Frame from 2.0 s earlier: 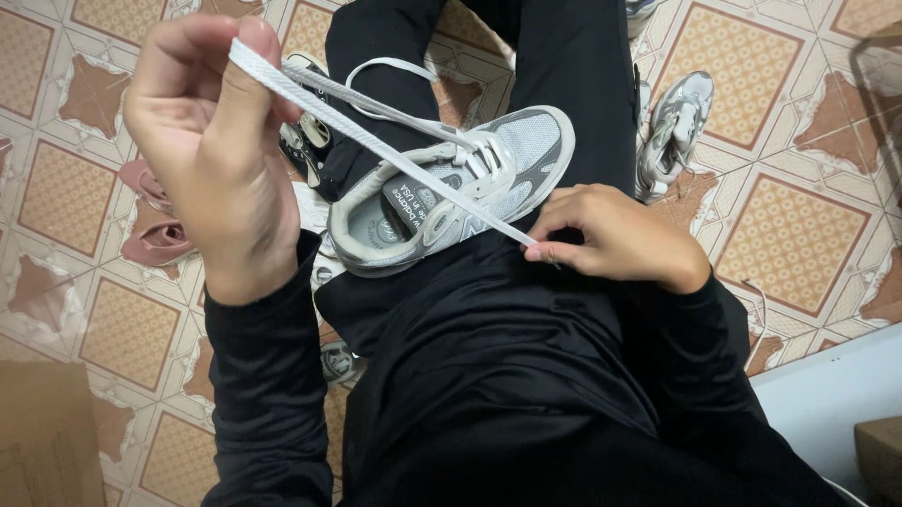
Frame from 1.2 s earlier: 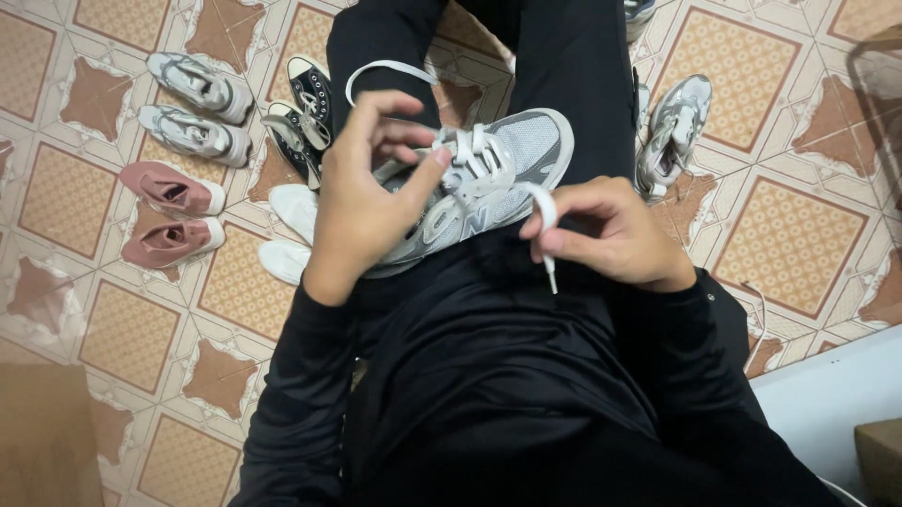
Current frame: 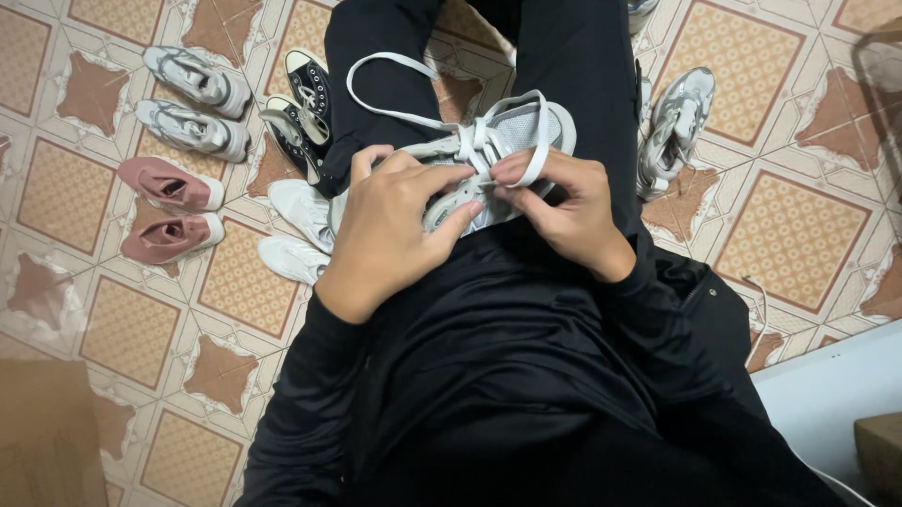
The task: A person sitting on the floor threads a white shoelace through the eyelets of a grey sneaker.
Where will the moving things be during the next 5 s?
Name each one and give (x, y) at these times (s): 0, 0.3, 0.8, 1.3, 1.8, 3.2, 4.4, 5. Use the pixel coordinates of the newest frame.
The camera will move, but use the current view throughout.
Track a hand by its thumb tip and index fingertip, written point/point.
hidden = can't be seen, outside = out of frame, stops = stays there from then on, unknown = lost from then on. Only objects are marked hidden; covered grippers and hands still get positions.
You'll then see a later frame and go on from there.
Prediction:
grey New Balance sneaker: (459, 190) (459, 191) (463, 194) (465, 203) (467, 207) (470, 205) (454, 192) (470, 207)
white shoelace: (533, 124) (532, 125) (529, 131) (524, 135) (521, 141) (520, 138) (484, 144) (491, 142)
left hand: (474, 210)/(471, 173) (471, 210)/(470, 172) (451, 187)/(475, 152) (455, 193)/(487, 158) (472, 200)/(471, 182) (478, 191)/(466, 196) (416, 137)/(416, 98) (473, 184)/(472, 182)
right hand: (504, 195)/(501, 179) (508, 196)/(501, 181) (510, 207)/(493, 193) (509, 206)/(492, 196) (507, 212)/(490, 203) (489, 208)/(489, 203) (500, 211)/(491, 200) (500, 210)/(491, 201)

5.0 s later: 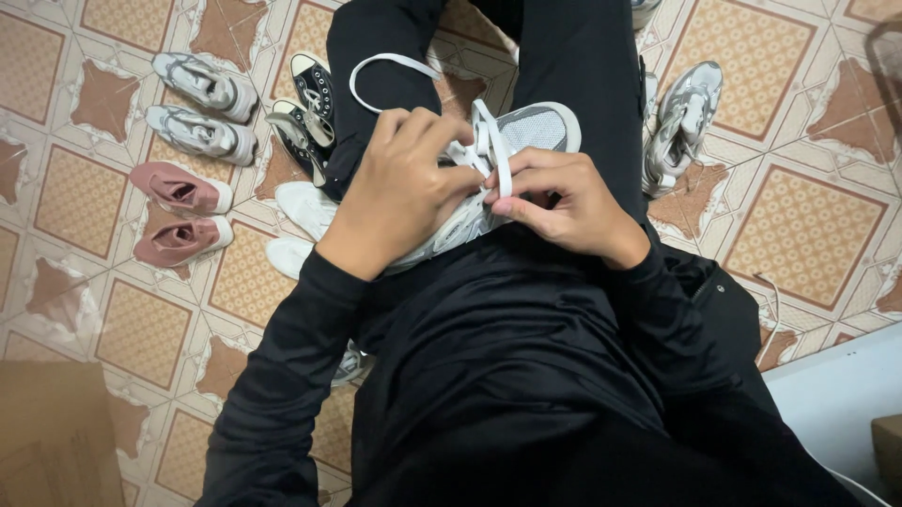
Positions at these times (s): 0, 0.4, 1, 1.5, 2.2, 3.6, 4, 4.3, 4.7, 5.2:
grey New Balance sneaker: (468, 206) (468, 205) (460, 194) (455, 186) (455, 187) (457, 192) (452, 185) (452, 185) (461, 202) (464, 206)
white shoelace: (488, 141) (489, 140) (487, 141) (481, 141) (476, 145) (487, 142) (464, 147) (467, 147) stops
left hand: (470, 184)/(469, 182) (476, 186)/(471, 179) (450, 161)/(446, 162) (406, 116)/(397, 122) (410, 144)/(412, 90) (448, 148)/(452, 145) (356, 93)/(355, 88) (393, 128)/(406, 79) (458, 185)/(466, 172) (470, 188)/(470, 174)

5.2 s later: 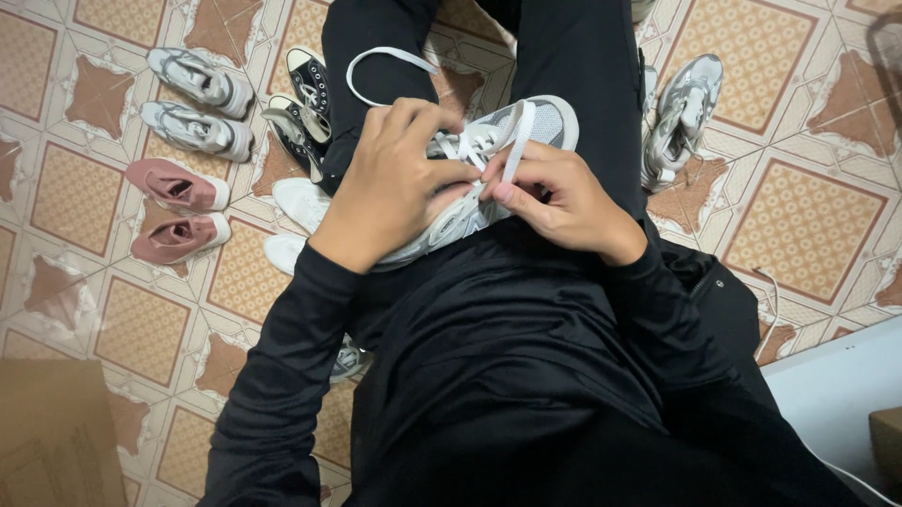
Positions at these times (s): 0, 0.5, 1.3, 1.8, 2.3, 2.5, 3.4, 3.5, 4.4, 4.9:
grey New Balance sneaker: (464, 204) (460, 194) (452, 183) (456, 188) (465, 199) (465, 198) (456, 186) stops
left hand: (470, 186)/(470, 172) (460, 169)/(454, 169) (402, 108)/(402, 109) (446, 167)/(468, 148) (468, 183)/(469, 173) (465, 181)/(463, 174) (442, 139)/(443, 140) (442, 139)/(443, 140) (434, 134)/(432, 136) (420, 124)/(420, 125)
right hand: (496, 192)/(487, 199) (496, 192)/(488, 201) (494, 190)/(481, 194) (494, 190)/(484, 197) (495, 189)/(485, 196) (494, 190)/(485, 194) (492, 191)/(485, 190) (492, 190)/(488, 188) (496, 183)/(503, 186) (500, 175)/(504, 178)

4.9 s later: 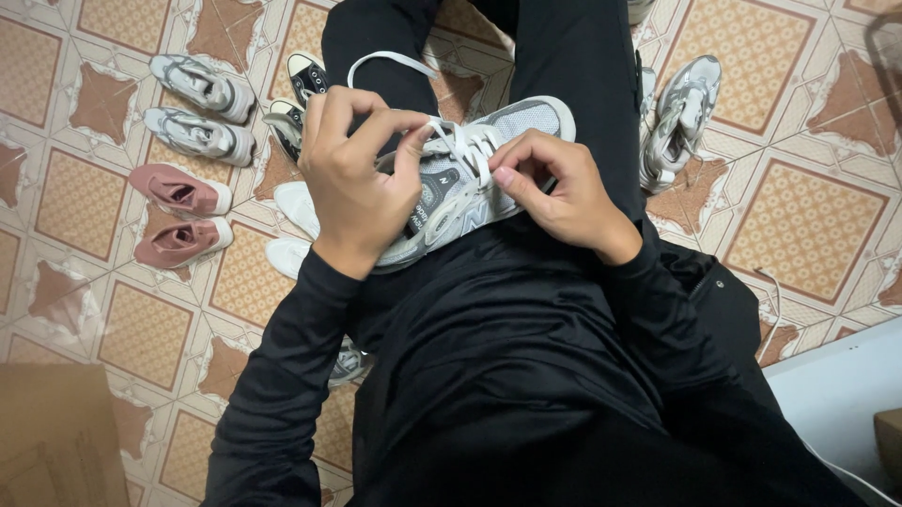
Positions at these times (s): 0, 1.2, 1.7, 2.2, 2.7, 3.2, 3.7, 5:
grey New Balance sneaker: (452, 186) (451, 186) (459, 189) (450, 202) (441, 187) (433, 190) (426, 192) (431, 215)
white shoelace: (462, 145) (459, 145) (453, 144) (425, 155) (401, 167) (533, 257) (641, 295) (481, 156)
left hand: (418, 126)/(418, 126) (422, 140)/(421, 148) (428, 161)/(425, 141) (402, 159)/(389, 145) (385, 158)/(361, 123) (352, 123)/(322, 98) (359, 135)/(350, 130) (388, 198)/(393, 171)
right hand: (498, 176)/(502, 178) (498, 161)/(497, 168) (491, 165)/(490, 165) (463, 180)/(459, 165) (434, 219)/(439, 208) (693, 370)/(662, 367) outside (492, 166)/(502, 162)

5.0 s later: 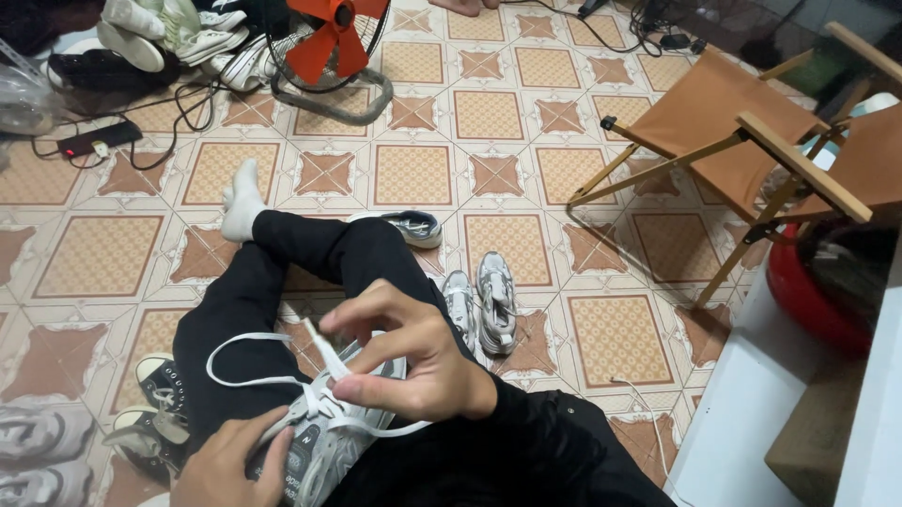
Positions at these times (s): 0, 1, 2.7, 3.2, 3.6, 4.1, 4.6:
grey New Balance sneaker: (327, 439) (323, 429) (323, 429) (333, 425) (342, 431) (343, 430) (350, 430)
white shoelace: (330, 387) (357, 386) (364, 388) (374, 384) (370, 389) (413, 415) (393, 431)
left hand: (283, 439)/(284, 413) (198, 448)/(199, 452) (164, 489)/(137, 466) (296, 416)/(292, 386) (313, 418)/(319, 400) (330, 447)/(338, 441) (328, 443)/(336, 437)
right hand: (340, 390)/(344, 387) (330, 338)/(311, 331) (327, 348)/(318, 334) (336, 354)/(338, 313) (340, 371)/(340, 353) (438, 388)/(444, 368) (374, 413)/(382, 407)

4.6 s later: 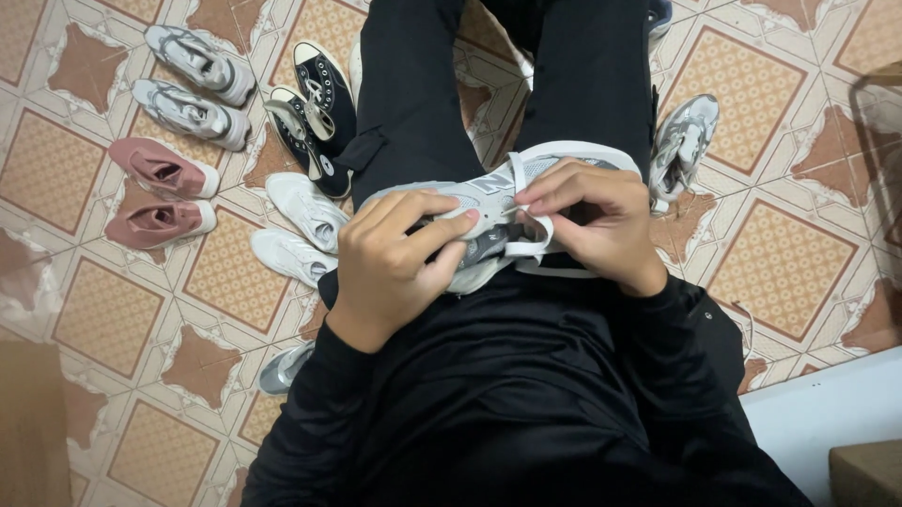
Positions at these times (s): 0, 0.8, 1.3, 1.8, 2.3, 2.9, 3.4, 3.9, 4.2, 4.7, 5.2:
grey New Balance sneaker: (488, 218) (488, 216) (484, 209) (490, 200) (492, 200) (491, 195) (492, 197) (497, 198) (502, 198) (504, 200) (483, 200)
white shoelace: (533, 242) (530, 236) (520, 209) (523, 186) (521, 185) (513, 183) (511, 184) (510, 194) (508, 186) (513, 190) (516, 213)
left hand: (460, 221)/(473, 220) (460, 214)/(473, 206) (459, 183)/(449, 182) (484, 170)/(475, 158) (490, 162)/(472, 148) (487, 156)/(479, 144) (488, 154)/(485, 155) (489, 180)/(481, 182) (493, 189)/(483, 193) (499, 213)/(493, 226) (506, 312)/(505, 319)
right hand: (517, 213)/(531, 211) (513, 198)/(524, 198) (503, 167)/(507, 163) (507, 149)/(505, 146) (507, 159)/(502, 138) (513, 160)/(501, 141) (511, 161)/(499, 136) (503, 148)/(496, 144) (508, 149)/(498, 142) (510, 155)/(497, 148) (510, 167)/(495, 158)

